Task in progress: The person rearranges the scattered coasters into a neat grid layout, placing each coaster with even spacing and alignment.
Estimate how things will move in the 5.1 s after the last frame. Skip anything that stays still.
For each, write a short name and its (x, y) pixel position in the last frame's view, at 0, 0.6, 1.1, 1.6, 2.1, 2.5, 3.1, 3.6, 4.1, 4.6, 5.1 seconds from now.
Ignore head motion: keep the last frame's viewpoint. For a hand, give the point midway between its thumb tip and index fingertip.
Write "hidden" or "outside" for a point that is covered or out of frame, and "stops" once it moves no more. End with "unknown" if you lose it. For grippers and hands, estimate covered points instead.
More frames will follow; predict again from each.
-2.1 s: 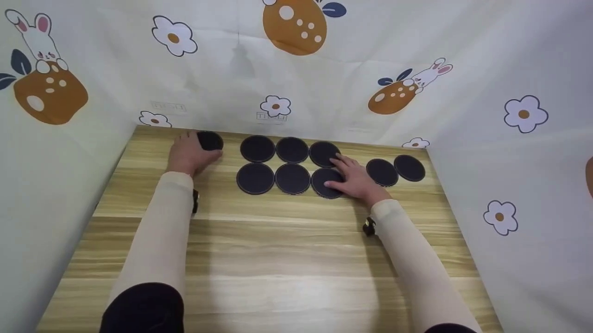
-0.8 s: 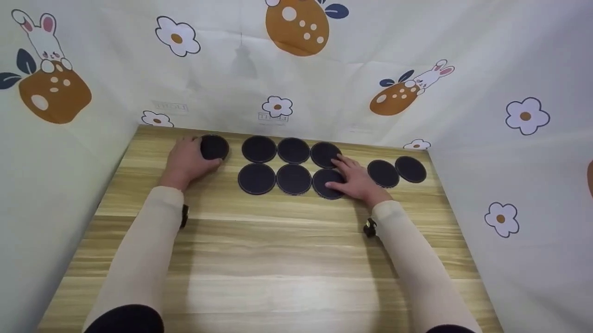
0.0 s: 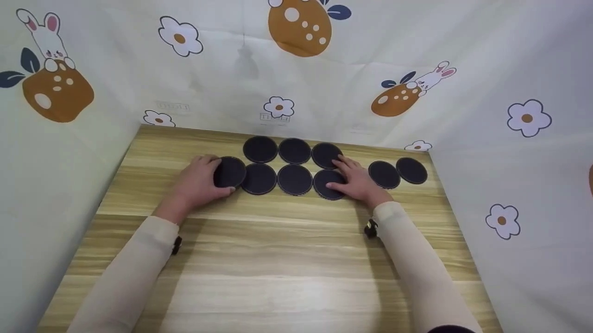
round black coaster: (230, 173) (241, 188) (248, 201) (254, 211) stops
left hand: (223, 177) (236, 192) (242, 204) (249, 213) (251, 216) (253, 217) (252, 217) (253, 216) (251, 209) (254, 203) (256, 201)

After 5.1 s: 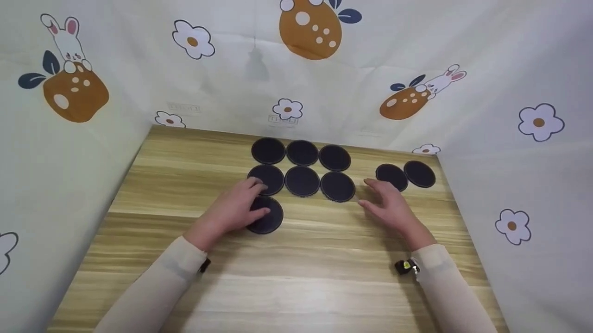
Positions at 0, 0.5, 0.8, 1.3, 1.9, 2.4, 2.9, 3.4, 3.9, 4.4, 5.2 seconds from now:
round black coaster: (391, 178) (391, 178) (391, 178) (391, 178) (391, 178) (390, 177) (391, 176) (390, 176) (389, 176) (382, 181) (365, 187)
right hand: (358, 194) (358, 200) (363, 202) (381, 197) (396, 183) (388, 184) (388, 180) (386, 183) (385, 183) (380, 185) (362, 191)

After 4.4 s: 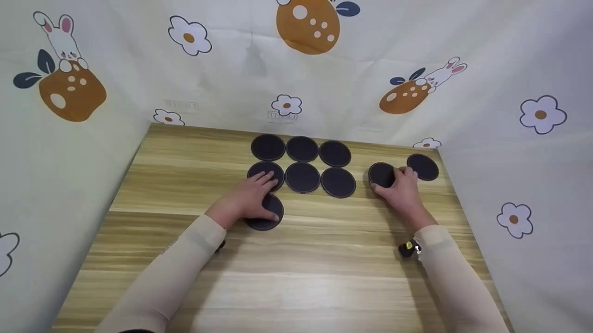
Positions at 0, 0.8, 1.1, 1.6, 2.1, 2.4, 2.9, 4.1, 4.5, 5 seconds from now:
round black coaster: (383, 176) (366, 183) (357, 186) (340, 193) (326, 200) (319, 203) (310, 208) (302, 210) stops
right hand: (380, 180) (363, 186) (352, 190) (337, 196) (323, 203) (316, 206) (306, 210) (298, 213) stops

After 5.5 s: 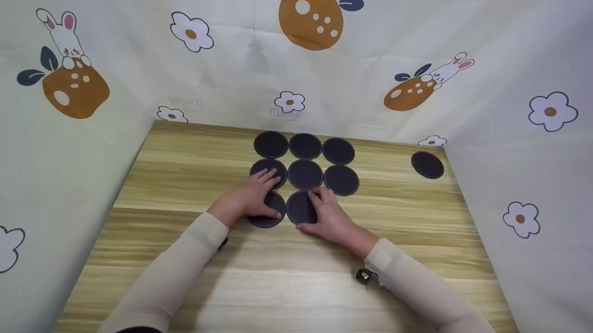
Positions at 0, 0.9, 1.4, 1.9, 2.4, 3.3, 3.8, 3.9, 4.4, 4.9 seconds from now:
right hand: (300, 211) (333, 192) (386, 173) (424, 161) (430, 160) (424, 165) (421, 168) stops

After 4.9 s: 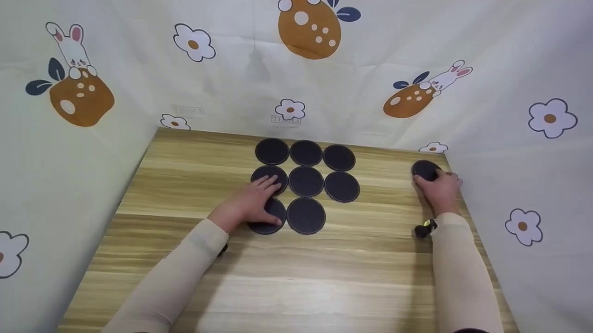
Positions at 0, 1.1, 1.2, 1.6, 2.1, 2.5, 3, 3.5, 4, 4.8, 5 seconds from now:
round black coaster: (427, 173) (407, 175) (405, 175) (397, 179) (387, 185) (378, 193) (367, 200) (355, 209) (347, 216) stops
right hand: (423, 177) (405, 178) (403, 179) (394, 183) (383, 189) (374, 197) (362, 206) (351, 214) (343, 221) (340, 225) (340, 225)

